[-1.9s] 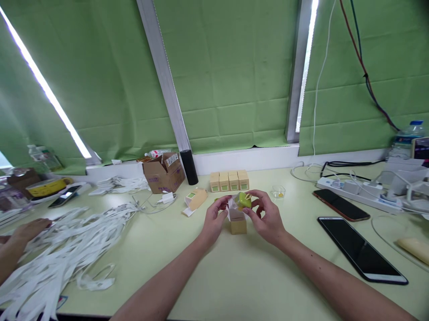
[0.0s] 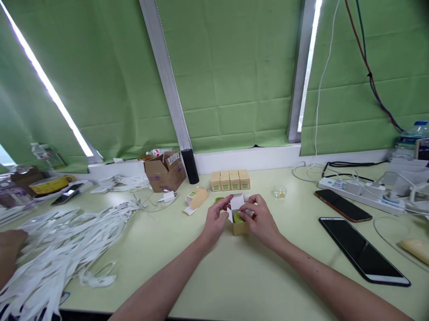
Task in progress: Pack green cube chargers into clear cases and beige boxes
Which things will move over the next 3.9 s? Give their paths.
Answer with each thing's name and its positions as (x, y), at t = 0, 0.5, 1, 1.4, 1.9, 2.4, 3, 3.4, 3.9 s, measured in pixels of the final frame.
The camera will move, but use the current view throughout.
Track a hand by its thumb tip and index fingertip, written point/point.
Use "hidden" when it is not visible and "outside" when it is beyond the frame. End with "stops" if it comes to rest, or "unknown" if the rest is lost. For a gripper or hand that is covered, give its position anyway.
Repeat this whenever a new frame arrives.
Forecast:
left hand: (228, 215)/(233, 196) (228, 214)/(233, 196) (231, 209)/(232, 197) (237, 211)/(232, 199) (238, 213)/(232, 200) (237, 213)/(231, 202) (236, 214)/(235, 209) (236, 215)/(233, 215) (234, 215)/(235, 214)
right hand: (242, 211)/(239, 215) (241, 211)/(238, 214) (249, 203)/(249, 199) (247, 209)/(247, 200) (243, 210)/(245, 201) (242, 213)/(244, 202) (242, 213)/(243, 203) (248, 214)/(243, 209) (246, 217)/(246, 217)

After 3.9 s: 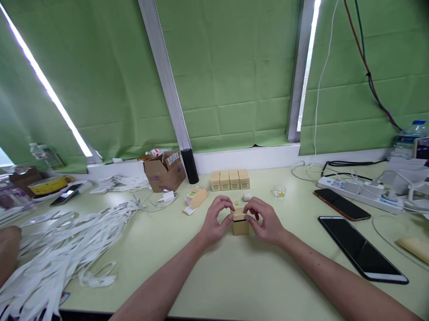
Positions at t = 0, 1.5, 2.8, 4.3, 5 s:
small beige box: (240, 223) (240, 221) (241, 216) (263, 181) (256, 181)
left hand: (234, 214)/(234, 213) (230, 210)/(233, 211) (228, 211)/(231, 218) (219, 206)/(224, 209) (221, 205)/(225, 209)
right hand: (246, 217)/(246, 217) (250, 224)/(246, 220) (254, 208)/(251, 205) (266, 183)/(262, 173) (265, 186)/(261, 182)

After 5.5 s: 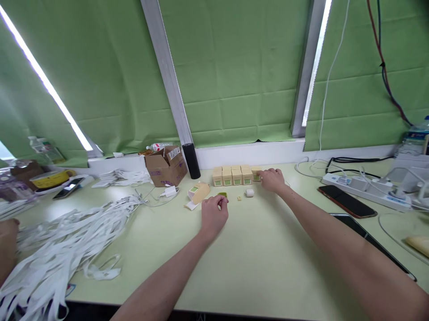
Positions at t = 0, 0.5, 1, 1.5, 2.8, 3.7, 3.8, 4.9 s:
green charger shell: (223, 195) (223, 195) (223, 195) (222, 196) (240, 194) (241, 201) (239, 199) (228, 189)
left hand: (224, 200)/(228, 205) (228, 208)/(233, 213) (224, 204)/(228, 207) (219, 202)/(220, 187) (233, 189)/(239, 197) (237, 207)/(245, 193) (236, 205)/(242, 191) (229, 194)/(222, 184)
right hand: (266, 182)/(258, 176) (265, 182)/(259, 176) (242, 220)/(240, 218) (243, 220)/(240, 218) (245, 206)/(247, 191) (243, 207)/(242, 196) (243, 207)/(243, 195) (244, 209)/(237, 203)

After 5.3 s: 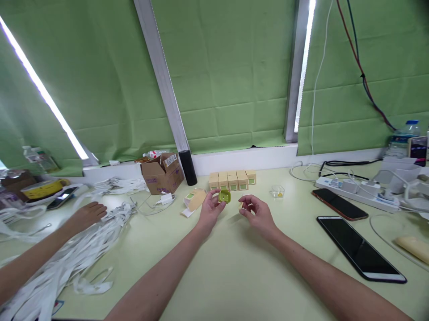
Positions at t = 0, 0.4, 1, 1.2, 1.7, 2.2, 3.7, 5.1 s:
green charger shell: (225, 196) (231, 201) (234, 206) stops
small plug prong insert: (241, 208) (241, 202) (239, 205) (238, 207) hidden hidden hidden (231, 206)
left hand: (227, 201)/(220, 192) (234, 208)/(228, 197) (238, 214)/(231, 200) (239, 216)/(233, 201) (241, 217)/(235, 203) (242, 219)/(235, 204) (236, 213)/(233, 200) (231, 206)/(230, 210)
right hand: (241, 208)/(240, 203) (242, 202)/(241, 205) (243, 206)/(236, 203) (245, 207)/(236, 205) (244, 208)/(238, 210) (244, 209)/(239, 213) (242, 212)/(236, 200) (241, 212)/(237, 202)

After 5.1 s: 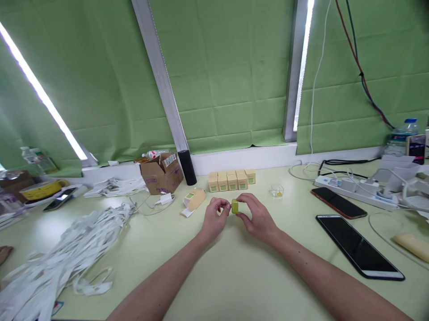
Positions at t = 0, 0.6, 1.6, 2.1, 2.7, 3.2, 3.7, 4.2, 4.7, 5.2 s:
left hand: (230, 205)/(229, 209) (225, 201)/(224, 207) (234, 212)/(234, 200) (233, 212)/(234, 200) (232, 211)/(234, 200) (232, 211)/(234, 200) (231, 208)/(230, 196) (227, 203)/(226, 208) (225, 204)/(228, 208) (234, 216)/(239, 204)

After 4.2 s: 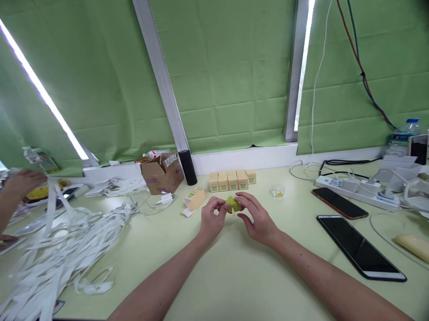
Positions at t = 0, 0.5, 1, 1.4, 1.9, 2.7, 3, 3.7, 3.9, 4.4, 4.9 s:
green charger shell: (233, 205) (235, 208) (237, 211) (227, 199) (226, 198) (226, 200) (228, 202) (231, 204) stops
small plug prong insert: (233, 210) (234, 208) hidden hidden hidden hidden hidden (225, 205) (226, 206) (227, 207) hidden
white cube charger core: hidden hidden (245, 197) (245, 197) (245, 197) (247, 197) (245, 203) (240, 204) stops
left hand: (227, 202)/(226, 208) (226, 204)/(229, 208) (234, 216)/(239, 204) (229, 206)/(227, 193) (227, 205)/(225, 193) (226, 205)/(227, 195) (227, 207)/(228, 196) (232, 206)/(230, 198) (233, 207)/(231, 198) (237, 209)/(233, 203) (238, 210)/(237, 196)
right hand: (243, 212)/(235, 199) (240, 213)/(236, 201) (240, 210)/(236, 205) (254, 204)/(247, 195) (246, 199)/(244, 195) (249, 201)/(248, 194) (245, 207)/(243, 195) (239, 204)/(239, 199) stops

